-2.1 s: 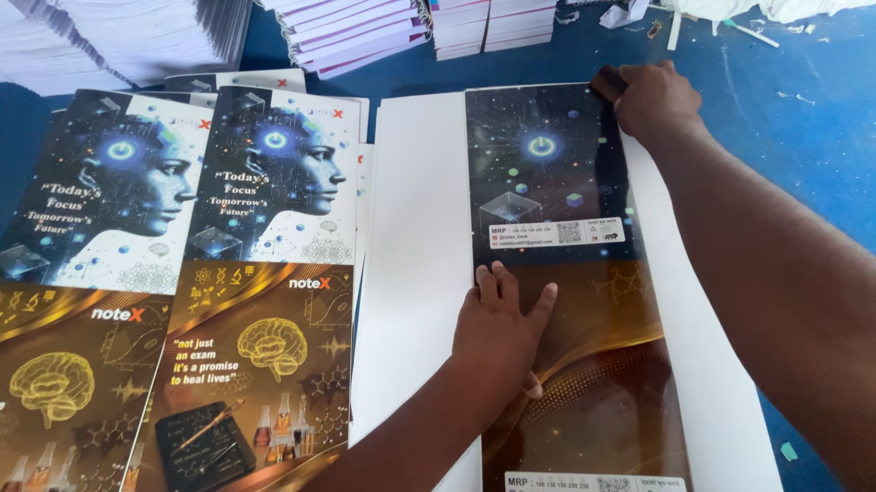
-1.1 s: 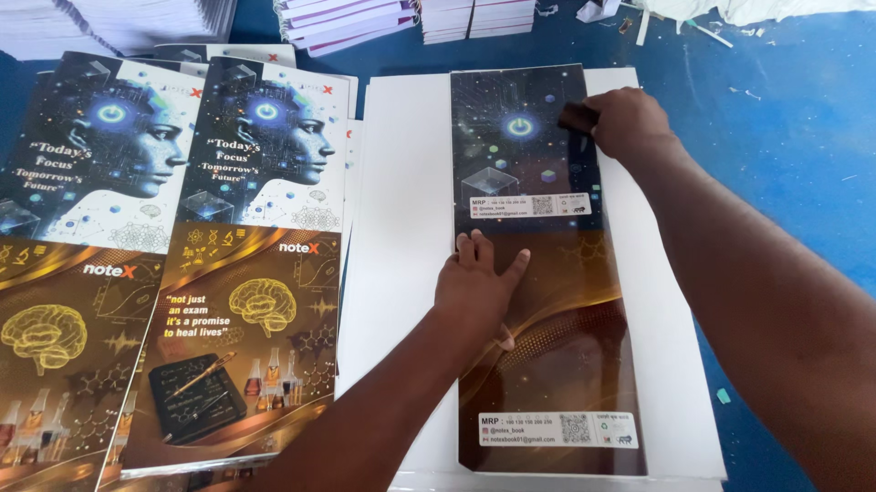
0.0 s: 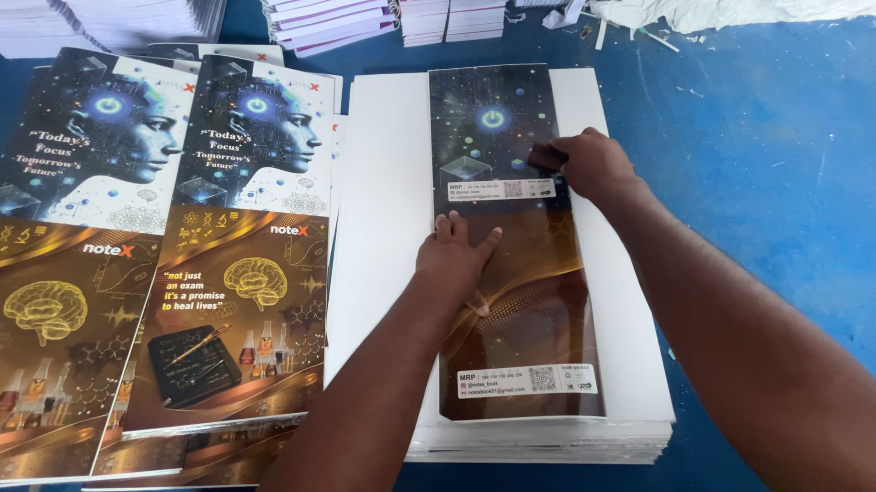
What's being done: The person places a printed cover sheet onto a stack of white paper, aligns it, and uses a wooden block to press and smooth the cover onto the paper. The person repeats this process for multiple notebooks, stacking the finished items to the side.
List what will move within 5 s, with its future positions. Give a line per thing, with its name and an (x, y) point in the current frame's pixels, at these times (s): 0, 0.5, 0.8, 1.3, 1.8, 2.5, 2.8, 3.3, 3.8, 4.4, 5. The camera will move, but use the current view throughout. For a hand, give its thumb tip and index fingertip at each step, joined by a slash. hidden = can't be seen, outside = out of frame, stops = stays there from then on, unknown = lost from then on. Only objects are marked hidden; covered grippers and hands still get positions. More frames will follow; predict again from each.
brown wooden block: (547, 157) (550, 175) (550, 184) (551, 202) (549, 221) (551, 235) (551, 244) (553, 268) (557, 292) (556, 304) (557, 322)
right hand: (567, 167)/(554, 142) (568, 185)/(554, 158) (569, 195)/(555, 168) (572, 211)/(556, 186) (568, 232)/(554, 202) (571, 246)/(555, 217) (571, 254)/(554, 224) (577, 273)/(554, 248) (577, 293)/(555, 272) (578, 306)/(555, 283) (578, 329)/(558, 302)

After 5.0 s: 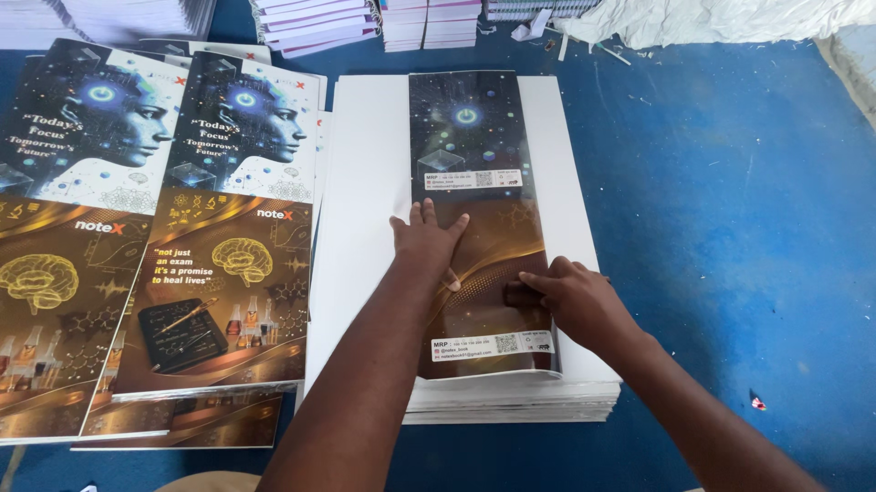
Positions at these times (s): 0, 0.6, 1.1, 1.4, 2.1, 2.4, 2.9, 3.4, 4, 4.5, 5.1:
brown wooden block: (521, 295) (524, 318) (530, 334) (534, 347) (540, 366) (544, 370) (619, 282) (629, 266) (649, 274) stops
right hand: (540, 300)/(523, 277) (541, 318)/(519, 299) (544, 333)/(522, 316) (548, 345)/(521, 328) (550, 358)/(524, 348) (552, 364)/(535, 355) (615, 266)/(619, 240) (632, 272)/(654, 237) (577, 265)/(592, 245) (529, 277)/(548, 254) (520, 260)/(514, 251)

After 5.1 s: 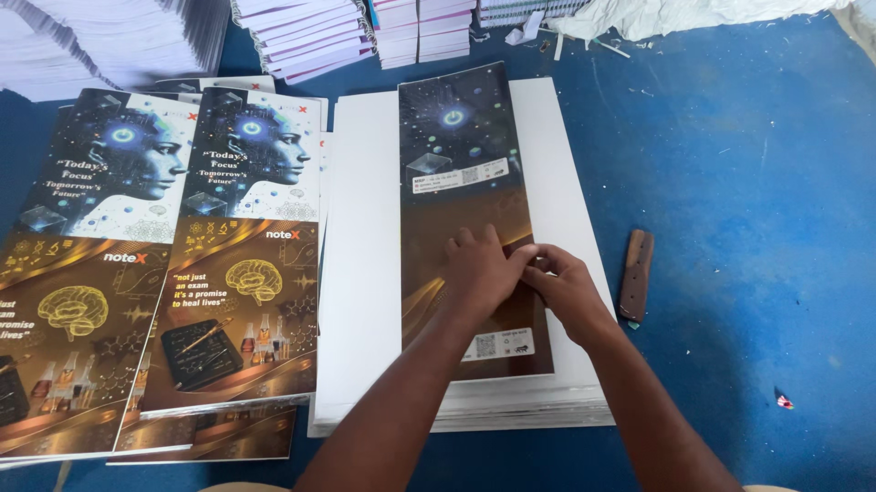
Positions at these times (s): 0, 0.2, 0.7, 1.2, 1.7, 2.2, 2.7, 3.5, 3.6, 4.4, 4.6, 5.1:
folded printed notebook cover: (467, 213) (461, 213) (454, 211) (402, 219) (356, 202) (283, 206) (218, 229) (193, 250) (195, 251) (149, 251) (138, 252) (125, 252)
left hand: (531, 253)/(486, 229) (538, 252)/(473, 214) (507, 231)/(456, 196) (404, 210)/(394, 186) (326, 225)/(316, 153) (242, 231)/(229, 160) (168, 263)/(158, 202) (175, 313)/(137, 283) (197, 322)/(140, 284) (163, 316)/(97, 289) (150, 317)/(82, 292) (146, 319)/(95, 272)
right hand: (521, 266)/(517, 258) (515, 277)/(510, 262) (521, 283)/(514, 268) (518, 286)/(516, 273) stops

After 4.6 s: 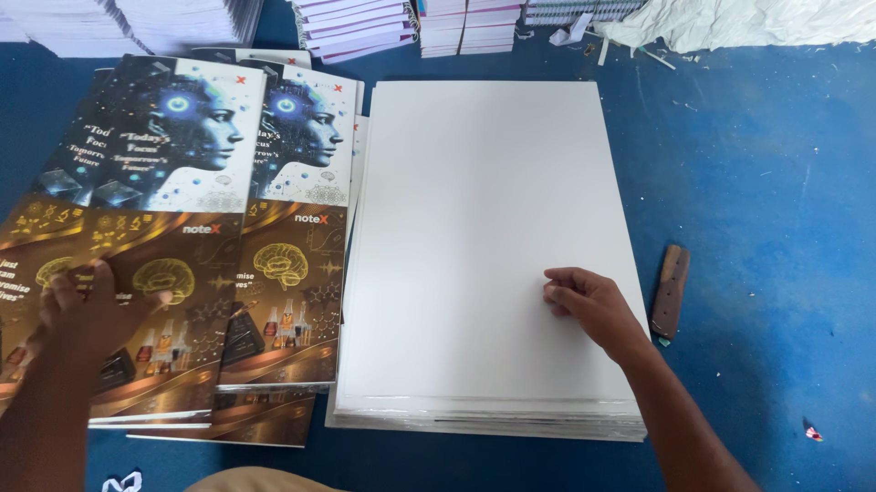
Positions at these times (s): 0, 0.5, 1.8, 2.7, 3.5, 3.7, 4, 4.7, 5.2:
folded printed notebook cover: (162, 224) (149, 223) (141, 223) stops
folded printed notebook cover: (279, 217) (279, 217) (273, 215) (258, 221) stops
left hand: (166, 292)/(98, 260) (161, 293)/(112, 241) (339, 287)/(324, 240) (327, 296)/(305, 248) (398, 281)/(374, 249) stops
right hand: (550, 290)/(548, 277) (550, 287)/(547, 275) (547, 288)/(545, 276) (549, 288)/(546, 276) (578, 283)/(573, 268) (585, 286)/(600, 260) (579, 287)/(638, 271) (586, 291)/(631, 281) (609, 277)/(629, 260)

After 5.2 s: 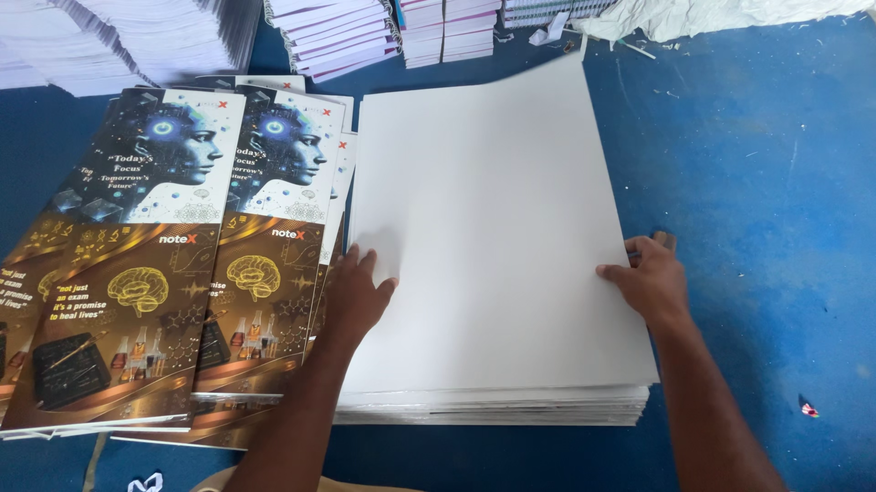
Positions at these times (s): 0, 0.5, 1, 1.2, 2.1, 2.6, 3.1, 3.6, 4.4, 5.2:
left hand: (394, 282)/(370, 251) (374, 262)/(362, 255) (371, 264)/(347, 255) (369, 263)/(347, 251) (359, 260)/(346, 250) (357, 255)/(346, 245) (358, 280)/(350, 286) (357, 330)/(345, 341) (361, 337)/(365, 350) (366, 321)/(388, 335)
right hand: (601, 271)/(623, 254) (608, 261)/(624, 248) (602, 262)/(630, 227) (598, 267)/(631, 233) (597, 269)/(634, 245) (610, 255)/(624, 239) (616, 260)/(618, 260) stops

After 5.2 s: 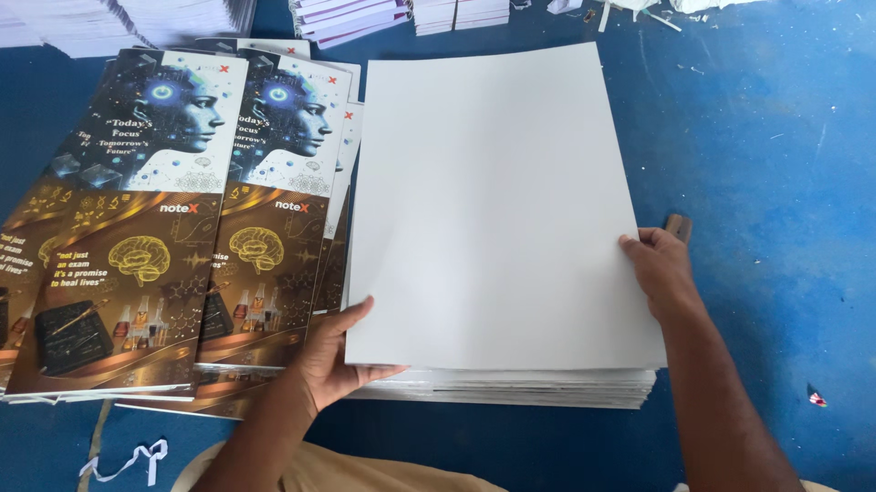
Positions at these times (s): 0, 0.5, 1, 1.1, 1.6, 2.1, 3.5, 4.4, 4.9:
left hand: (369, 295)/(392, 310) (326, 299)/(377, 304) (408, 324)/(423, 332) (420, 329)/(427, 336) (476, 342)/(478, 351) (503, 341)/(512, 351) (417, 320)/(424, 327) (355, 299)/(347, 281) (364, 276)/(355, 264)

